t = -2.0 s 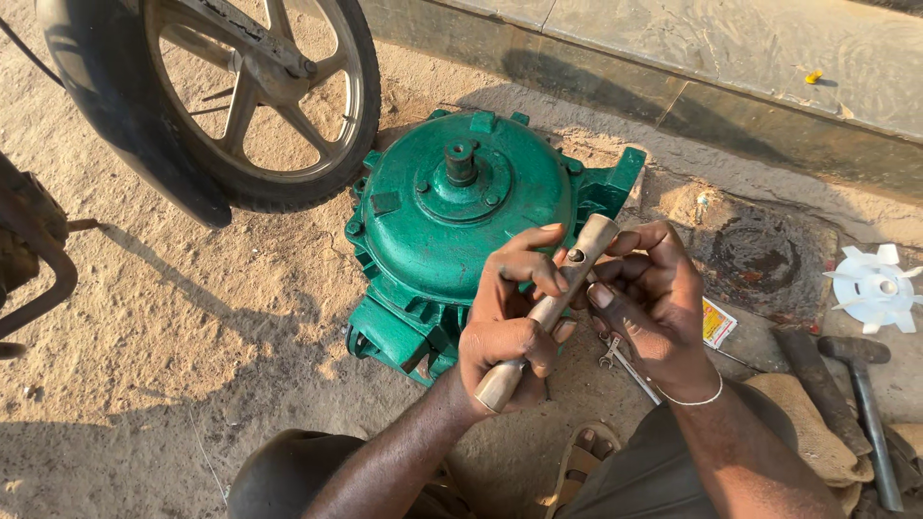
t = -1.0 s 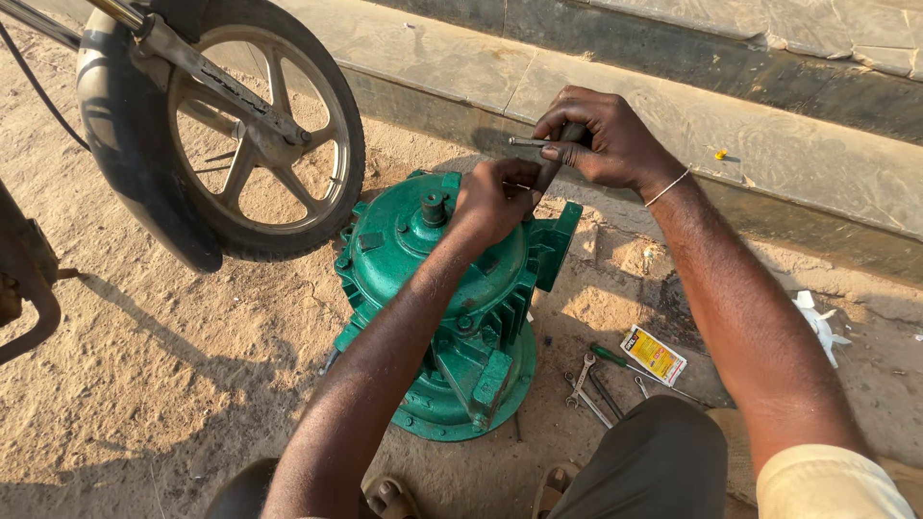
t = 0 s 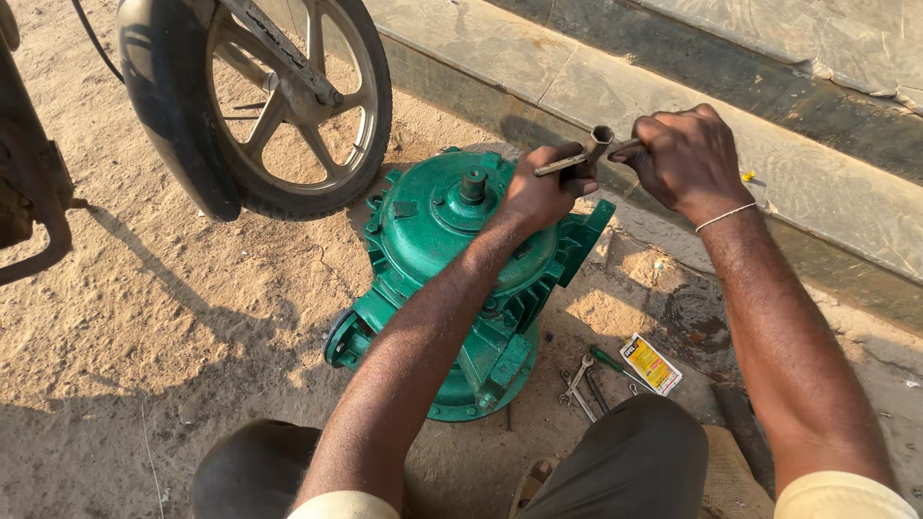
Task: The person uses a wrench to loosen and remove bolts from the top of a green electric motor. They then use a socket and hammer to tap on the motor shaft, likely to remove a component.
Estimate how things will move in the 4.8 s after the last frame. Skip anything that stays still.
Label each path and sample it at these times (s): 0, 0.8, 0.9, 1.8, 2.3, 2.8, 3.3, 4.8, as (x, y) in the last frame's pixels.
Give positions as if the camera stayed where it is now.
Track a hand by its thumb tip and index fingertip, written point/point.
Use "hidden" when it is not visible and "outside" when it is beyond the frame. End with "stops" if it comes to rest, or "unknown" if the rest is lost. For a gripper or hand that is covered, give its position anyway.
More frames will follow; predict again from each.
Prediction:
tubular socket wrench: (591, 156) (590, 140) (595, 159) (586, 133) (585, 170) (595, 162) (589, 155) (569, 144)
thin steel rod: (591, 154) (636, 148) (623, 169) (597, 147) (584, 137) (612, 157) (607, 151) (592, 129)
left hand: (594, 184)/(588, 156) (595, 163)/(590, 160) (595, 163)/(590, 165) (545, 167)/(547, 171) (579, 208)/(579, 198) (602, 182)/(597, 190) (610, 164)/(601, 168) (594, 152)/(588, 154)
right hand: (611, 156)/(648, 153) (652, 162)/(662, 175) (647, 202)/(654, 199) (510, 203)/(521, 198) (571, 79)/(588, 100) (652, 146)/(671, 160) (646, 138)/(654, 146) (614, 135)/(621, 135)

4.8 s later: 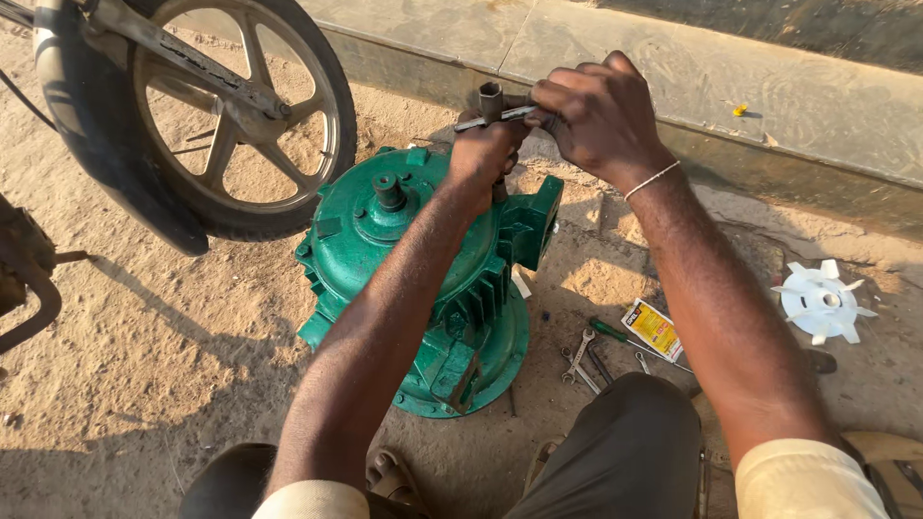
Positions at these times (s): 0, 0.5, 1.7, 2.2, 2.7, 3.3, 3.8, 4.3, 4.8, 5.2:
tubular socket wrench: (493, 133) (484, 122) (493, 136) (495, 136) (504, 129) (500, 149) (494, 143) (500, 125) (492, 115) (471, 148)
thin steel rod: (505, 115) (495, 104) hidden (523, 99) (552, 110) (556, 113) (622, 121) (583, 185) (591, 178) (578, 190)
left hand: (521, 135)/(515, 139) (515, 122)/(507, 130) (518, 133)/(506, 94) (519, 138)/(525, 100) (520, 141)/(538, 106) (531, 143)/(538, 116) (522, 132)/(544, 112) (515, 135)/(532, 124) (507, 128)/(530, 107) (507, 129)/(525, 120)
right hand: (529, 117)/(538, 115) (516, 106)/(528, 109) (503, 96)/(497, 82) (533, 94)/(554, 79) (558, 106)/(592, 109) (571, 115)/(616, 109) (627, 123)/(654, 151) (587, 213)/(580, 242) (592, 206)/(583, 233) (585, 208)/(579, 235)

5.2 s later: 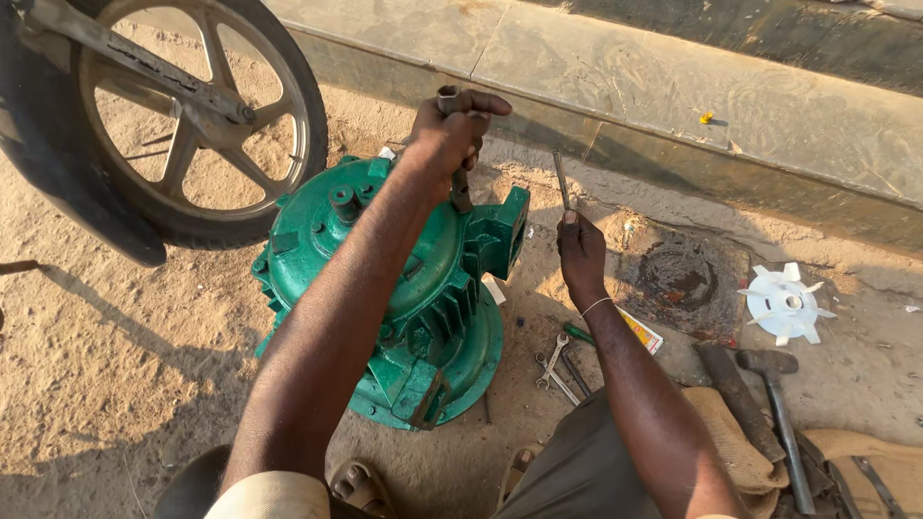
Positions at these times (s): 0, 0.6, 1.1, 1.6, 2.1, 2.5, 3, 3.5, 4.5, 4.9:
tubular socket wrench: (454, 147) (485, 137) (265, 54) (350, 87) (369, 92) (386, 105) (333, 103) (350, 116) (347, 104) (337, 121)
thin steel rod: (564, 192) (562, 191) (584, 125) (524, 123) (538, 123) (532, 126) (524, 126) (514, 123) (516, 118) (505, 119)
left hand: (491, 128)/(509, 119) (477, 75)/(501, 70) (283, 28)/(281, 10) (374, 114)/(350, 56) (385, 129)/(376, 94) (392, 110)/(398, 106) (335, 87)/(359, 92) (365, 93)/(368, 115) (341, 95)/(364, 96) (335, 69)/(347, 125)
right hand: (571, 210)/(564, 237) (566, 208)/(561, 236) (574, 159)/(565, 177) (527, 152)/(534, 181) (536, 151)/(544, 181) (534, 155)/(538, 183) (528, 156)/(530, 183) (520, 156)/(525, 182) (525, 153)/(529, 182) (516, 151)/(521, 181)

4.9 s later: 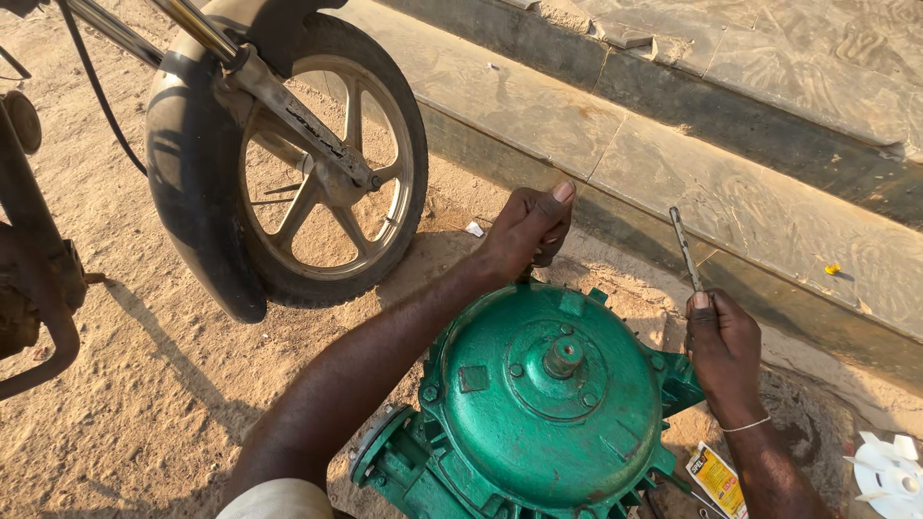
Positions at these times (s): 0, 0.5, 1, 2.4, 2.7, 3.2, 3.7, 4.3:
tubular socket wrench: (539, 234) (546, 230) (540, 230) (520, 225) (515, 223) (522, 226) (519, 217) (527, 207)
thin steel rod: (688, 257) (694, 261) (693, 258) (568, 270) (568, 269) (579, 280) (518, 283) (498, 262)
left hand: (564, 188)/(542, 235) (566, 223)/(563, 198) (589, 233)/(541, 228) (540, 241)/(541, 230) (538, 239)/(539, 229) (540, 237)/(538, 235) (532, 234)/(536, 221) (540, 239)/(535, 222)
right hand: (698, 295)/(692, 322) (703, 299)/(695, 325) (701, 298)/(694, 321) (603, 304)/(589, 294) (597, 292)/(593, 277) (592, 303)/(587, 283) (449, 424)/(440, 399) (386, 321)/(361, 310)

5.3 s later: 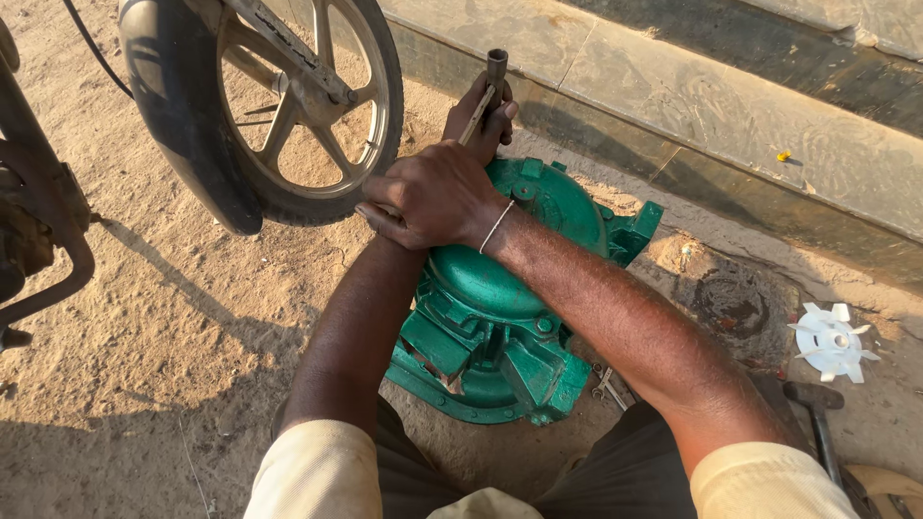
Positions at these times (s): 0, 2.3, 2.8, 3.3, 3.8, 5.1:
tubular socket wrench: (492, 89) hidden (493, 111) (389, 24) (398, 270) (389, 267)
small metal-handled hammer: hidden (657, 424) (723, 409) (836, 383) (646, 187) (614, 51)
left hand: (514, 101)/(509, 98) (517, 130)/(513, 139) (504, 103)/(508, 107) outside/(409, 10) (428, 284)/(405, 226) (429, 277)/(412, 230)
right hand: (359, 211)/(391, 206) (630, 453)/(637, 437) (684, 492)/(694, 492) (829, 372)/(830, 354) (626, 232)/(643, 127) (576, 98)/(606, 2)

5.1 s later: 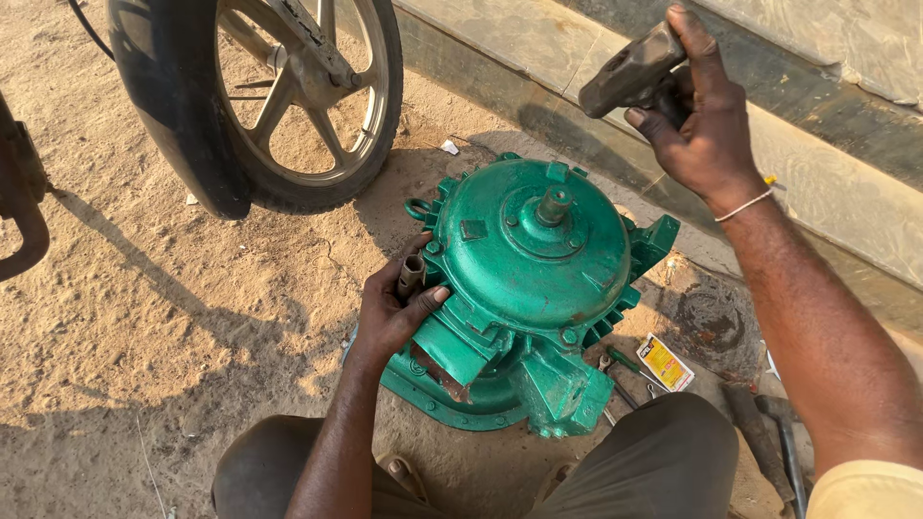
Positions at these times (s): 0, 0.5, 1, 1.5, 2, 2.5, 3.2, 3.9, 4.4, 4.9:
tubular socket wrench: (408, 281) (404, 285) (499, 322) (830, 453) (593, 418) (573, 397) (725, 463) stops
small metal-handled hammer: (645, 78) (793, 241) (744, 355) (702, 452) outside stops
long screwdriver with amber handle: (733, 518) (733, 518) (733, 518) (733, 518) (733, 518) outside outside stops
left hand: (446, 293)/(428, 242) (428, 280)/(422, 251) (484, 313)/(472, 303) (763, 463)/(741, 405) (599, 417)/(591, 394) (557, 411)/(553, 391) outside/(779, 477) outside/(699, 503) outside/(710, 480) outside/(716, 485)
right hand: (612, 122)/(662, 31) (771, 264)/(799, 249) (698, 451)/(703, 460) (638, 493)/(637, 499) outside outside unknown

